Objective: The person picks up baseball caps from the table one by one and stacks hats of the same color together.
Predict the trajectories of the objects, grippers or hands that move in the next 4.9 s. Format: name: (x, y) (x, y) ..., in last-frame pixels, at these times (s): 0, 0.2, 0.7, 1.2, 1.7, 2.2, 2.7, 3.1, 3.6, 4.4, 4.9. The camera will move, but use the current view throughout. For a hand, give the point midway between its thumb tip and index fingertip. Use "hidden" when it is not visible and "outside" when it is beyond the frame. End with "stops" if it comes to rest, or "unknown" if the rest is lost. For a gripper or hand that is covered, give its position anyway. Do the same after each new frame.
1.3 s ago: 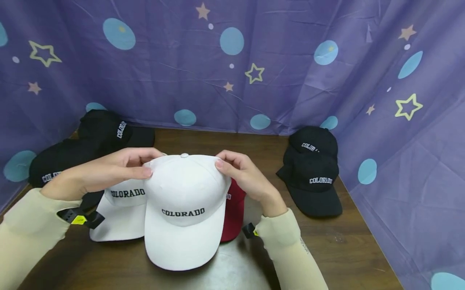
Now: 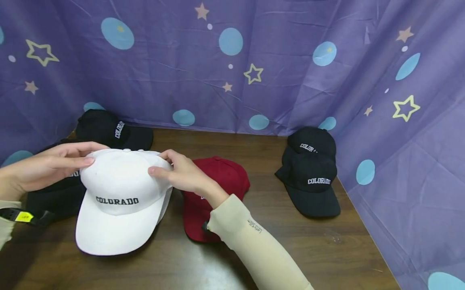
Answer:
white baseball cap: (121, 196) (120, 196) (125, 196) (126, 195) (127, 192) (128, 186) stops
black baseball cap: (312, 183) (312, 183) (312, 183) (312, 183) (312, 183) (312, 183) (312, 183) (312, 183) (312, 183) (312, 183) (302, 189)
left hand: (99, 156) (99, 157) (104, 159) (107, 164) (109, 160) (111, 155) (109, 152) (160, 154) (263, 189) (275, 181) (266, 176)
right hand: (148, 166) (146, 167) (149, 167) (152, 169) (153, 164) (154, 160) (175, 150) (261, 141) (318, 149) (324, 161) (318, 167)

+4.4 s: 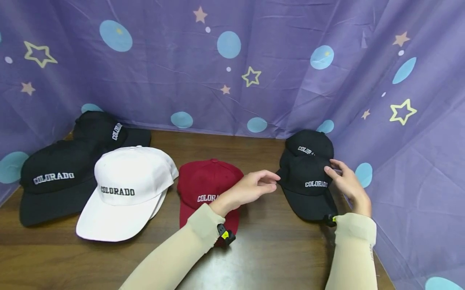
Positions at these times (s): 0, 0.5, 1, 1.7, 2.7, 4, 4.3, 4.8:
black baseball cap: (309, 186) (299, 192) (288, 202) (281, 207) (274, 194) (269, 194) stops
black baseball cap: (310, 146) (310, 146) (310, 146) (310, 146) (310, 146) (310, 146) (310, 146) (305, 155)
left hand: (273, 184) (264, 179) (262, 173) (263, 179) (255, 165) (255, 156) (258, 156) (261, 157)
right hand: (322, 163) (316, 169) (305, 181) (298, 187) (287, 170) (297, 161) (315, 149) (324, 141)

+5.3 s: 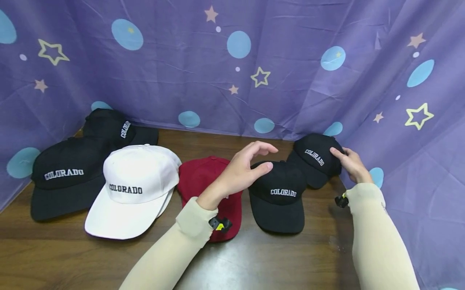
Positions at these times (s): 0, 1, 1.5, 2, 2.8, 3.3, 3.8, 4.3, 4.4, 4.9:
black baseball cap: (315, 159) (340, 144) (325, 153) (298, 174) (281, 192) stops
left hand: (269, 159) (263, 153) (256, 145) (260, 145) (262, 160) (262, 161) (261, 162) (263, 167) (262, 169) (264, 173)
right hand: (329, 148) (357, 138) (351, 150) (324, 165) (298, 169) (293, 165) (290, 167) (290, 172) (291, 173) (295, 172)

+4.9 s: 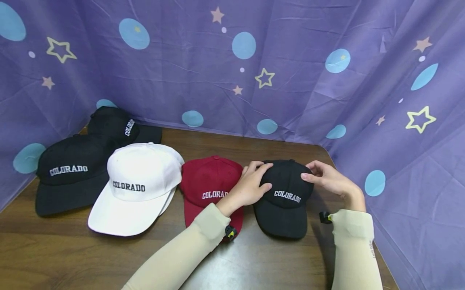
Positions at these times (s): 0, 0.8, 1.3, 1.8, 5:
left hand: (267, 174) (268, 175) (260, 157) (227, 137) unknown
right hand: (297, 174) (303, 171) (303, 159) (287, 154) (242, 174)

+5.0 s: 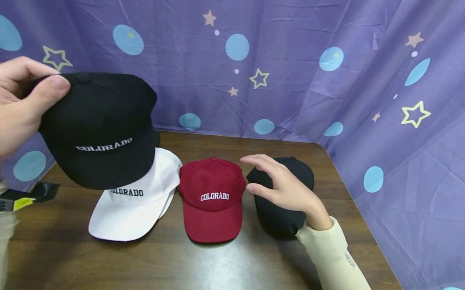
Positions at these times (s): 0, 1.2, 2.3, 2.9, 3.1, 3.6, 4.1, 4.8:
black baseball cap: hidden (220, 200) (275, 204) (295, 202) (291, 200) (288, 199) (286, 198) (283, 193)
right hand: (238, 175) (250, 173) (299, 170) (313, 171) (310, 173) (304, 172) (300, 170) (299, 165)

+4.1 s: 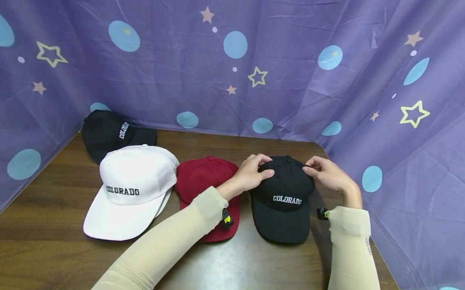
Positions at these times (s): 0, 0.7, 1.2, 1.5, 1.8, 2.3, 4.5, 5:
black baseball cap: (113, 135) (113, 135) (113, 135) (113, 135) (113, 135) (113, 135) (108, 134) (110, 123)
left hand: (267, 166) (262, 159) (261, 160) (258, 156) (231, 132) (149, 103) (92, 126) unknown
right hand: (298, 169) (297, 165) (300, 168) (302, 166) (304, 157) (295, 146) (230, 181) (235, 177)

